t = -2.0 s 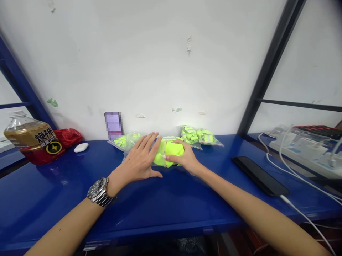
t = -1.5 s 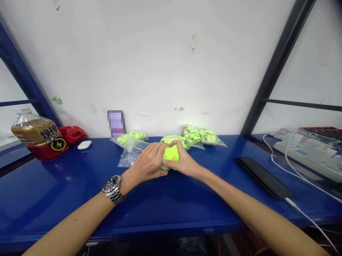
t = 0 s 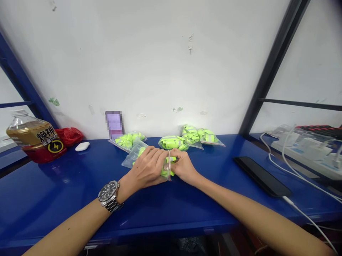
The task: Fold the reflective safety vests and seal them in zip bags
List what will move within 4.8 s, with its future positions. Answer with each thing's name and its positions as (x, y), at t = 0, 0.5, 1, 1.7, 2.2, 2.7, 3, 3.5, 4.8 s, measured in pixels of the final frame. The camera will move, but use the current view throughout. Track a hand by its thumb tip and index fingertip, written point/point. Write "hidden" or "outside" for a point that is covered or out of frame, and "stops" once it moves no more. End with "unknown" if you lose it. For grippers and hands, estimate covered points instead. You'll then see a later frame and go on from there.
neon yellow reflective vest: (159, 162) (158, 163) (158, 166) (158, 164) (147, 157) (156, 148) (149, 153) (161, 155) (162, 157)
clear zip bag: (144, 159) (150, 161) (154, 163) (156, 163) (158, 163) (154, 148) (151, 149) (161, 151) (162, 152)
left hand: (171, 173)/(170, 154) (169, 170)/(169, 151) (171, 172)/(173, 152) (175, 173)/(174, 152) (179, 178)/(179, 153) (164, 147)/(154, 128) (153, 131)/(155, 138) (151, 141)/(148, 140) (146, 138)/(151, 131)
right hand: (163, 165)/(167, 164) (162, 169)/(164, 169) (170, 161)/(168, 157) (169, 162)/(175, 166) (168, 158)/(177, 162) (167, 157)/(162, 151) (171, 145)/(169, 146) (173, 137)/(172, 136) (181, 136)/(180, 139)

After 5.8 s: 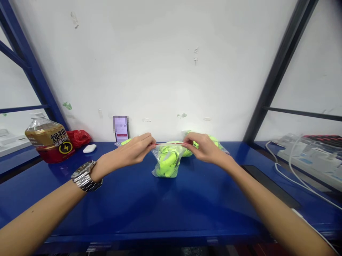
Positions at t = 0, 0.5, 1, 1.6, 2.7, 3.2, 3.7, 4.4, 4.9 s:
left hand: (154, 147)/(154, 149) (154, 147)/(156, 148) (154, 147)/(153, 151) (159, 149)/(157, 152) (161, 149)/(159, 152) (162, 151)/(161, 153) (164, 151)/(161, 155) (168, 153)/(165, 155) (167, 151)/(165, 155)
right hand: (185, 145)/(186, 147) (185, 144)/(185, 147) (185, 145)/(185, 148) (179, 146)/(179, 148) (176, 149)/(176, 152) (176, 149)/(175, 152) (174, 150)/(175, 153) stops

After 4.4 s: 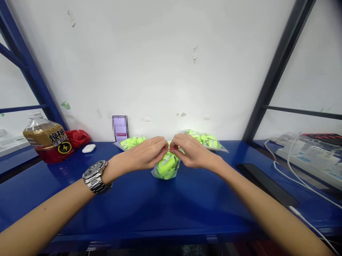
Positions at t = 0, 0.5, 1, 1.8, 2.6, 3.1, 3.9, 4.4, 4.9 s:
neon yellow reflective vest: (167, 166) (167, 165) (166, 166) (164, 163) (166, 178) (155, 149) (154, 140) (151, 141) (151, 141)
clear zip bag: (166, 163) (166, 162) (166, 163) (165, 159) (170, 184) (153, 153) (153, 142) (150, 143) (150, 143)
neon yellow reflective vest with black buckle: (184, 151) (184, 151) (184, 151) (184, 151) (184, 151) (173, 148) (171, 146) hidden hidden
clear zip bag: (184, 151) (184, 151) (184, 151) (184, 151) (184, 151) (173, 148) (171, 146) hidden hidden
left hand: (167, 152)/(165, 154) (167, 150)/(164, 154) (170, 151)/(167, 154) (160, 149)/(156, 151) (161, 198)/(171, 178) (143, 158)/(157, 150) (164, 150)/(164, 138) unknown
right hand: (173, 150)/(175, 152) (172, 149)/(174, 152) (180, 147)/(178, 152) (187, 145)/(184, 149) (175, 150)/(174, 155) (182, 153)/(176, 145) (161, 164)/(161, 144) unknown

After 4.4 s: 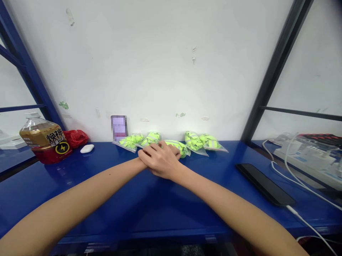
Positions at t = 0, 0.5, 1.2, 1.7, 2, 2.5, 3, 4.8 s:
neon yellow reflective vest with black buckle: hidden hidden (167, 150) (166, 151) (166, 152) (166, 153) (167, 161) (143, 169)
clear zip bag: hidden hidden (168, 154) (166, 155) (166, 156) (166, 158) (164, 163) (209, 145)

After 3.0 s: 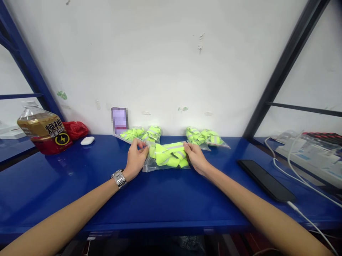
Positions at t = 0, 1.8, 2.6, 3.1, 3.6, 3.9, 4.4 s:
neon yellow reflective vest with black buckle: (169, 155) (145, 163) (145, 166) (146, 165) (157, 140) (160, 136) (167, 154)
clear zip bag: (166, 157) (211, 141) (170, 145) (171, 142) (175, 145) (178, 148) (178, 148)
right hand: (184, 142)/(183, 152) (229, 125)/(226, 132) (165, 152)/(168, 143) (174, 149)/(172, 141) (175, 148)/(166, 139) (187, 134)/(186, 131) unknown

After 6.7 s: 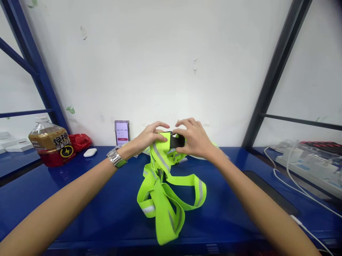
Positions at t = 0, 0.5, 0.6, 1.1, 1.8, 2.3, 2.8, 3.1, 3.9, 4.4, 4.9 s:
neon yellow reflective vest with black buckle: (167, 179) (168, 157) (172, 151) (174, 114) (166, 160) (167, 155) stops
left hand: (164, 137)/(168, 127) (185, 160)/(171, 130) (189, 166)/(187, 150) (175, 124)/(179, 124) (157, 133)/(160, 132) (166, 183)/(166, 165) (165, 182)/(166, 162) (166, 182)/(169, 164) (163, 178)/(165, 158) (159, 175)/(159, 155) (161, 177)/(162, 156)
right hand: (177, 146)/(174, 136) (172, 112)/(178, 117) (168, 99)/(175, 107) (179, 75)/(188, 81) (169, 180)/(168, 167) (171, 180)/(169, 170) (171, 180)/(168, 171) (172, 180)/(170, 174) (174, 176)/(170, 167) (179, 171)/(177, 158) (175, 177)/(174, 158)

